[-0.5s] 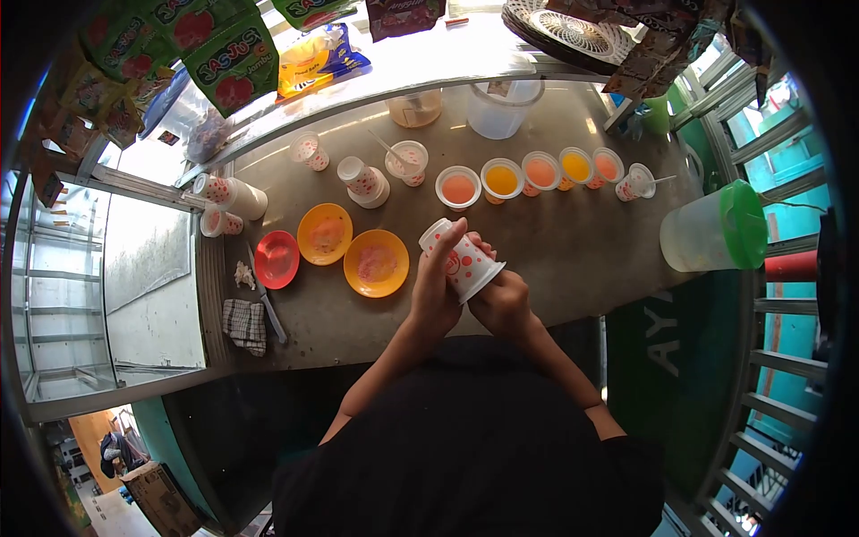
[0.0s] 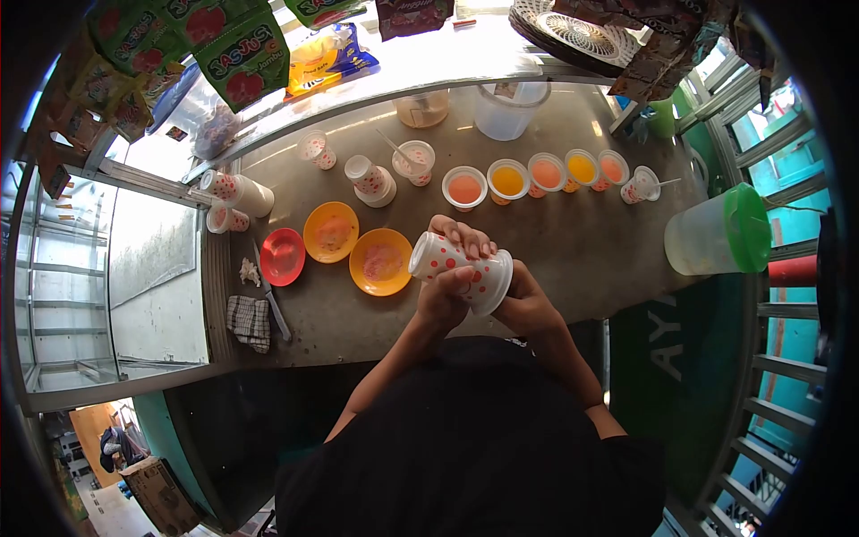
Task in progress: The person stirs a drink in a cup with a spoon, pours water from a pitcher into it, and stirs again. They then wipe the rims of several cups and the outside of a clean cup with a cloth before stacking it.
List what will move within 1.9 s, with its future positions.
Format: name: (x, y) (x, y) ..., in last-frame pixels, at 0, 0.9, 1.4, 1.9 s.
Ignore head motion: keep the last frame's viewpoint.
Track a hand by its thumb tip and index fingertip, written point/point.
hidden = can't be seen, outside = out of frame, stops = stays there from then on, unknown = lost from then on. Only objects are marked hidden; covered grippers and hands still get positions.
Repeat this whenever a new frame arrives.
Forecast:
white plastic cup with red polka dots: (460, 268) (467, 260) (459, 284) (463, 288)
left hand: (465, 276)/(452, 238) (442, 226)/(446, 217) (442, 258)/(439, 242) (448, 278)/(445, 244)
right hand: (478, 296)/(463, 276) (438, 332)/(445, 261) (503, 305)/(455, 272) (549, 262)/(482, 267)

